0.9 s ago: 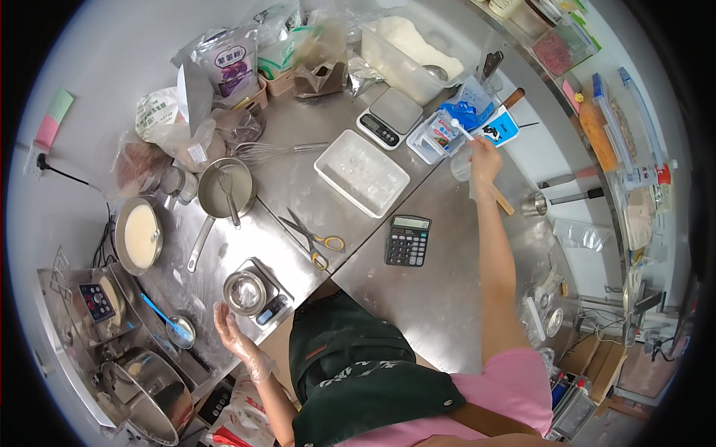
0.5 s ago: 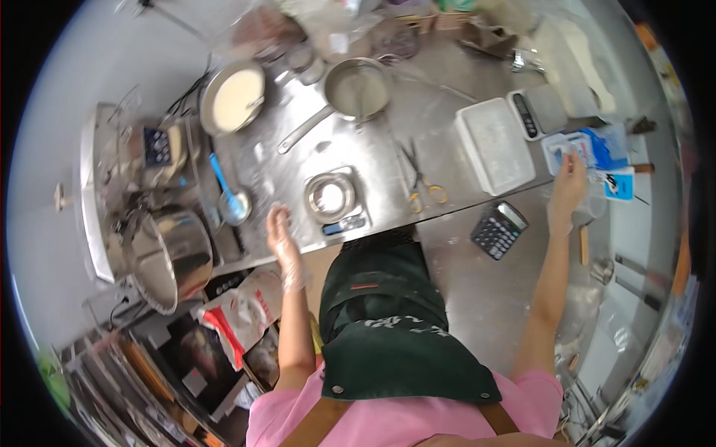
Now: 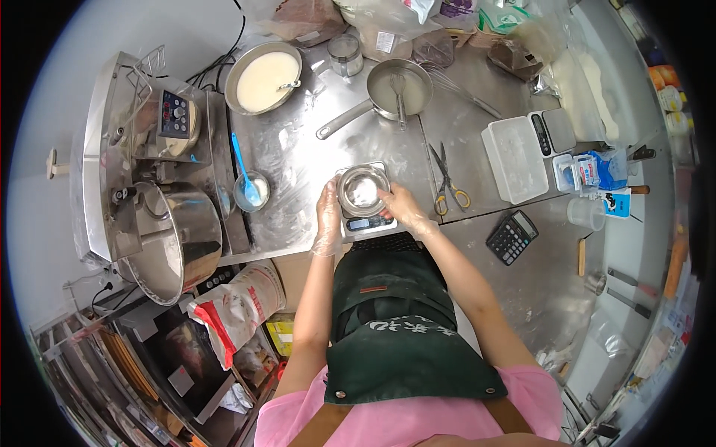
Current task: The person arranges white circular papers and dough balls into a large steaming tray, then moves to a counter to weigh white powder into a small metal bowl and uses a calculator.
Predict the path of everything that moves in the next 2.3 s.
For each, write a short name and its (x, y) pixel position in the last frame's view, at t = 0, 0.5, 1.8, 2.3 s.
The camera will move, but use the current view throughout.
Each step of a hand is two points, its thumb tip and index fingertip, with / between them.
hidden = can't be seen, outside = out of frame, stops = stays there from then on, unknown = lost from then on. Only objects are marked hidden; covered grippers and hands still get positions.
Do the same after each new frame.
small steel bowl: (364, 190) (398, 192) (142, 285) (131, 287)
left hand: (330, 182)/(342, 179) (333, 162)/(368, 152) (125, 301)/(136, 262) (121, 276)/(139, 244)
right hand: (380, 190)/(382, 192) (422, 198)/(424, 189) (175, 253)/(158, 234) (167, 246)/(142, 242)

